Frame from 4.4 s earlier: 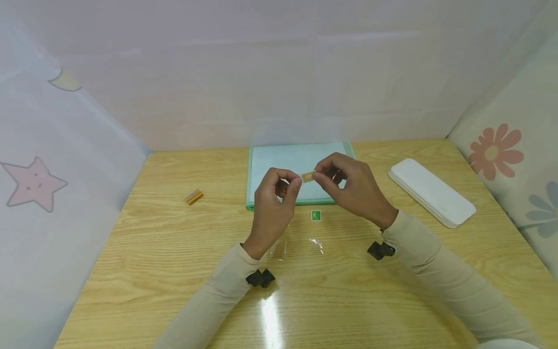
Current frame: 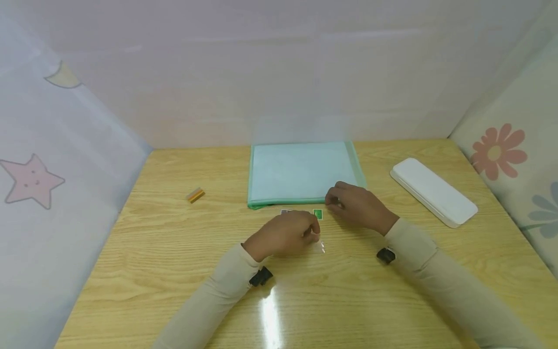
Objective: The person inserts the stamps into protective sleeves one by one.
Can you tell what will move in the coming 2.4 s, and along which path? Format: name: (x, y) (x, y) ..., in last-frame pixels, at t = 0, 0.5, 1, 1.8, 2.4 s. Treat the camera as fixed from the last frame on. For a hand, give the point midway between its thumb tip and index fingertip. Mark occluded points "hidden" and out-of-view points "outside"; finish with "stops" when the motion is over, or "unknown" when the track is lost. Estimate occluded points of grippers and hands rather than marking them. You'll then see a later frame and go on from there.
clear plastic stamp sleeve: (319, 246) hidden hidden (309, 210) (299, 183)
left hand: (311, 237) (305, 257) (306, 250) (305, 208) (292, 181)
right hand: (322, 208) (311, 210) stops

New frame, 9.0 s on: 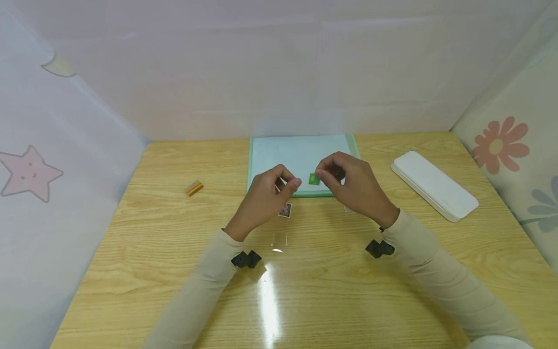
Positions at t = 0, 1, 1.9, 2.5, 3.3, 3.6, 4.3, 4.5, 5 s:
green postage stamp: (314, 179) (322, 209) stops
dark purple postage stamp: (285, 210) (285, 210) (285, 210) (285, 210) (287, 209) (287, 212) (292, 204) (293, 197) (296, 172)
clear plastic stamp sleeve: (314, 179) (322, 209) stops
clear plastic stamp sleeve: (279, 241) (279, 241) hidden hidden (273, 181) (272, 178) (275, 170) (274, 169) (277, 173)
left hand: (292, 186) (264, 240) (257, 218) (270, 183) (264, 182) (263, 178) (265, 172) stops
right hand: (311, 174) (313, 205) (299, 203) (286, 205) (281, 209) (283, 206) (289, 201) (292, 194) (299, 172)

